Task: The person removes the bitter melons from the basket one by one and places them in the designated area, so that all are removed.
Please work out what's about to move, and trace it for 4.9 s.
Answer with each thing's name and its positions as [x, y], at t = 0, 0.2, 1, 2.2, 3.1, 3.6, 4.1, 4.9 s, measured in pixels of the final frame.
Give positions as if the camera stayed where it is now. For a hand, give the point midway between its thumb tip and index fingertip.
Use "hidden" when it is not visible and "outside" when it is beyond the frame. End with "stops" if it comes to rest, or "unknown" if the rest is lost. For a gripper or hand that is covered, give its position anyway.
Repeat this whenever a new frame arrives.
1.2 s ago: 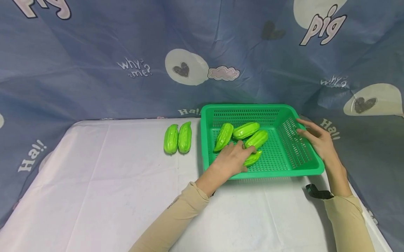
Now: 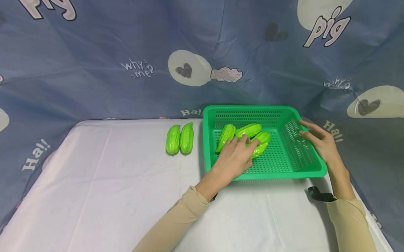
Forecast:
green bitter melon: [256, 150] [256, 150] [241, 137] [200, 116] [160, 122] [160, 130] [161, 133] [161, 136]
left hand: [249, 151] [248, 149] [241, 136] [201, 114] [157, 118] [156, 124] [157, 126] [163, 120]

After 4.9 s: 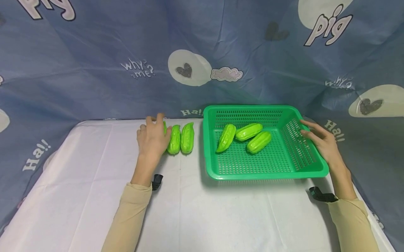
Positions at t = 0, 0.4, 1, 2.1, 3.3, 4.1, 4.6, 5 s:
green bitter melon: [226, 138] [226, 138] [226, 138] [226, 138] [230, 137] [238, 150] [242, 157] [238, 159]
left hand: [163, 120] [175, 117] [202, 123] [226, 143] [232, 143] [238, 151] [239, 152] [235, 152]

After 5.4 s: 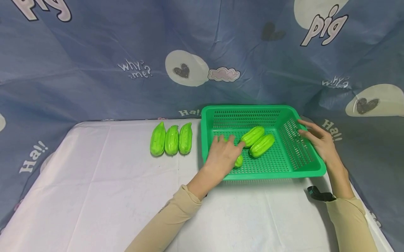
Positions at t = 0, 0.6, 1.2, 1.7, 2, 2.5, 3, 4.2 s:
green bitter melon: [236, 159] [235, 152] [234, 146] [234, 147] [233, 145] [231, 140] [224, 133] [209, 133]
left hand: [233, 150] [235, 152] [234, 154] [234, 156] [234, 151] [234, 146] [229, 137] [209, 131]

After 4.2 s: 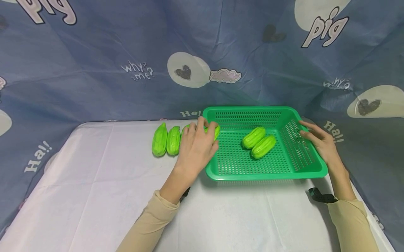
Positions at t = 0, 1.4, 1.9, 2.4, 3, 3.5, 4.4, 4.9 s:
green bitter melon: [210, 134] [158, 129] [147, 133] [147, 136] [148, 138] stops
left hand: [211, 132] [157, 126] [144, 127] [145, 128] [145, 130] [145, 130] [149, 125] [174, 122]

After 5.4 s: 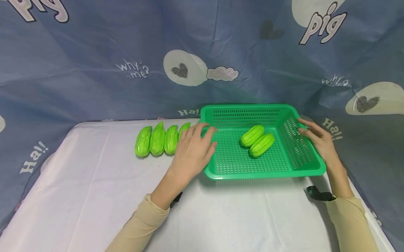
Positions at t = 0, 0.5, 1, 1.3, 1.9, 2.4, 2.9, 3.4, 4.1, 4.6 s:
green bitter melon: [261, 145] [261, 145] [263, 144] [263, 144] [262, 147] [259, 148] [256, 146] [253, 148] hidden hidden
left hand: [212, 136] [240, 150] [254, 153] [255, 155] [252, 154] [253, 154] [252, 153] [250, 156] [245, 156] [248, 154]

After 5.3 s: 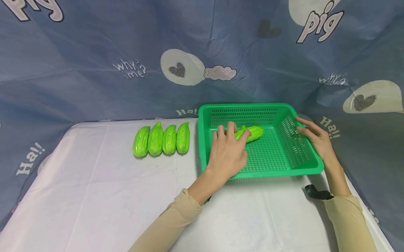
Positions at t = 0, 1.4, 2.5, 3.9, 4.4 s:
green bitter melon: [238, 137] [204, 137] [131, 132] [129, 140] [129, 141]
left hand: [239, 141] [207, 135] [129, 125] [127, 131] [127, 131]

